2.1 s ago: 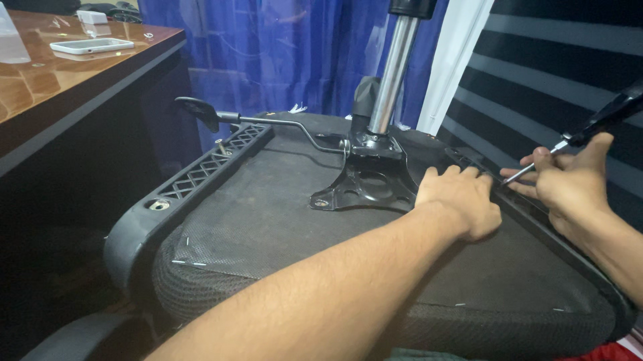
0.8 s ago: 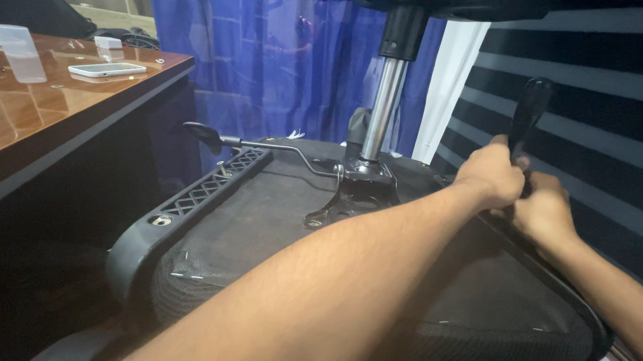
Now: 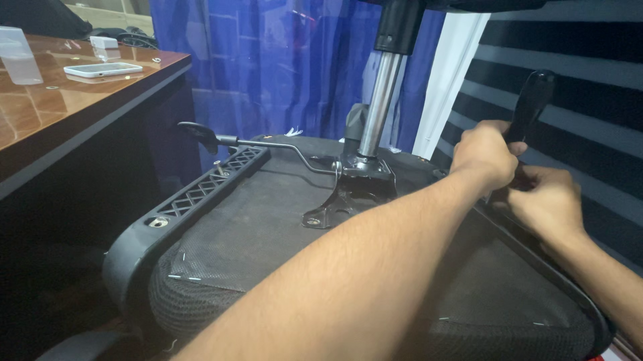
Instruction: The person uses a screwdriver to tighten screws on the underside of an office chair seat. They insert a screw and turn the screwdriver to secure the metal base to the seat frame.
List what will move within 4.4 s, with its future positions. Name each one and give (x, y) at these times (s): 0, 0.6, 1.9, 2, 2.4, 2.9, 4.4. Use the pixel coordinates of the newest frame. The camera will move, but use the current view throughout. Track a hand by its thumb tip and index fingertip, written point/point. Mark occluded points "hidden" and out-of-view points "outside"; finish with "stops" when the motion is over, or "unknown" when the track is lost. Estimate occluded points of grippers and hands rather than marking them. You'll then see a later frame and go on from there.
left hand: (519, 152)/(517, 136) (522, 148)/(514, 132) (518, 138)/(515, 123) (515, 145)/(515, 132) (520, 147)/(500, 135) (520, 149)/(497, 134) (528, 150)/(503, 139)
right hand: (502, 198)/(508, 185) (499, 199)/(503, 196) (501, 196)/(496, 192) (502, 201)/(495, 195) (491, 194)/(488, 198) (500, 195)/(499, 185) (499, 202)/(499, 207)

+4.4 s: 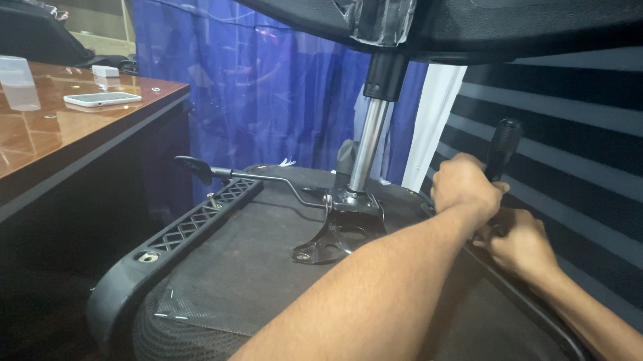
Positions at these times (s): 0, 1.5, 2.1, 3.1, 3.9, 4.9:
left hand: (507, 188)/(484, 177) (499, 183)/(479, 171) (505, 184)/(481, 169) (509, 186)/(502, 178) (509, 192)/(488, 185) (508, 185)/(490, 174)
right hand: (484, 235)/(485, 240) (486, 230)/(483, 220) (478, 236)/(485, 238) (473, 228)/(483, 237) (492, 234)/(487, 224) (490, 234)/(486, 234)

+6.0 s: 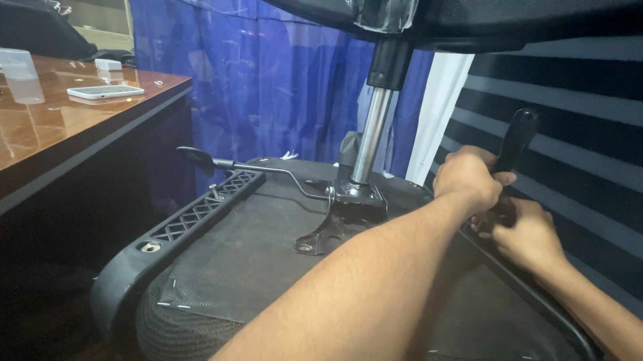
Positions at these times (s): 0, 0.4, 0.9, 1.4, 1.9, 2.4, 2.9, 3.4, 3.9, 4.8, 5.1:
black-handled screwdriver: (503, 166) (499, 164) (508, 162) (508, 165) (503, 166) (495, 163) (496, 164) (491, 166) (503, 165) (495, 167) (490, 165)
left hand: (515, 179)/(500, 169) (514, 179)/(492, 167) (508, 172)/(500, 161) (502, 184)/(509, 162) (516, 186)/(490, 167) (487, 180)/(488, 150) (508, 180)/(489, 164) (505, 181)/(482, 167) (502, 181)/(494, 158) (510, 185)/(486, 173) (509, 182)/(487, 179)
right hand: (495, 230)/(484, 222) (501, 221)/(500, 206) (496, 222)/(496, 211) (495, 224)/(491, 218) (489, 226)/(487, 221) (489, 225)/(485, 214) (488, 224)/(483, 208) (492, 223)/(492, 217) (488, 226)/(486, 218) (483, 221)/(492, 212) (491, 223)/(493, 214)

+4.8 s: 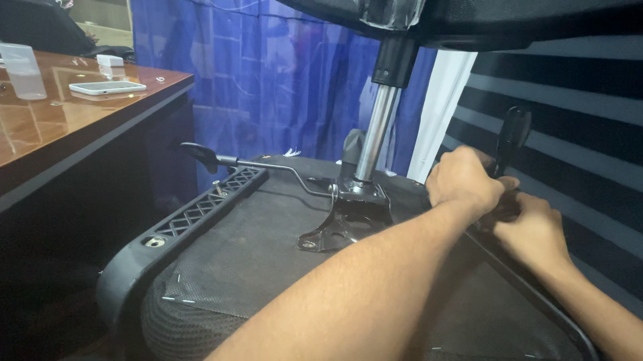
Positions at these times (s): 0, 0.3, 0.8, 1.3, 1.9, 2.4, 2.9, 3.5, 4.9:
left hand: (516, 185)/(492, 173) (515, 182)/(492, 179) (497, 181)/(506, 156) (527, 182)/(506, 172) (521, 183)/(502, 173) (513, 178)/(513, 173) (524, 186)/(500, 170) (514, 175)/(513, 171) (508, 170)/(501, 147)
right hand: (487, 221)/(496, 212) (495, 223)/(497, 214) (497, 225)/(492, 220) (504, 230)/(500, 218) (499, 227)/(500, 219) (493, 225)/(492, 223) (495, 228)/(492, 225) (497, 228)/(489, 218) (490, 220)/(489, 210)

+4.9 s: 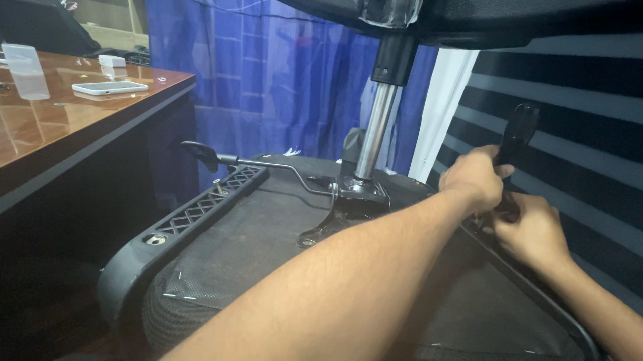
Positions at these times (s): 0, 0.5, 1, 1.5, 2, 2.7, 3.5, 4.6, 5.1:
left hand: (508, 169)/(501, 147) (510, 173)/(500, 155) (524, 180)/(493, 166) (499, 180)/(497, 153) (517, 176)/(499, 169) (517, 177)/(495, 173) (505, 183)/(510, 167) (505, 181)/(497, 163) (518, 180)/(494, 168)
right hand: (490, 220)/(489, 209) (494, 220)/(496, 212) (491, 226)/(490, 221) (491, 226)/(490, 223) (490, 224)/(486, 222) (499, 224)/(502, 211) (494, 222)/(493, 221) (494, 224)/(492, 217) (490, 228)/(488, 224)

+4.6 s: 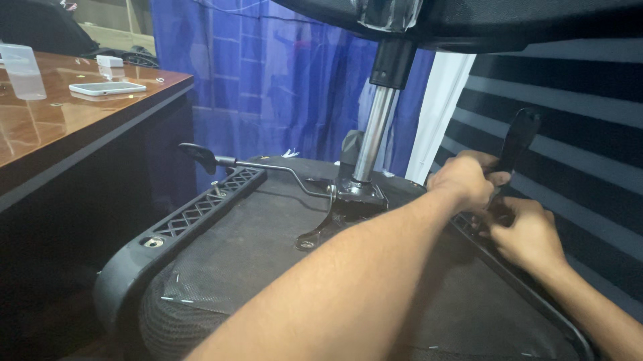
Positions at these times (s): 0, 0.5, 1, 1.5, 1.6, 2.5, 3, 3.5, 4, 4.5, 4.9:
left hand: (504, 183)/(495, 165) (516, 182)/(493, 169) (511, 179)/(482, 161) (504, 176)/(503, 168) (507, 178)/(507, 170) (520, 188)/(497, 174) (516, 185)/(495, 173) (499, 185)/(505, 161) (516, 185)/(494, 176) (502, 175)/(501, 176) (519, 180)/(491, 166)
right hand: (492, 225)/(490, 219) (488, 229)/(486, 225) (494, 222)/(493, 208) (500, 223)/(500, 212) (498, 223)/(498, 214) (494, 226)/(491, 220) (501, 224)/(504, 209) (500, 224)/(498, 215) (493, 225)/(491, 215) (498, 224)/(493, 204) (494, 226)/(491, 217)

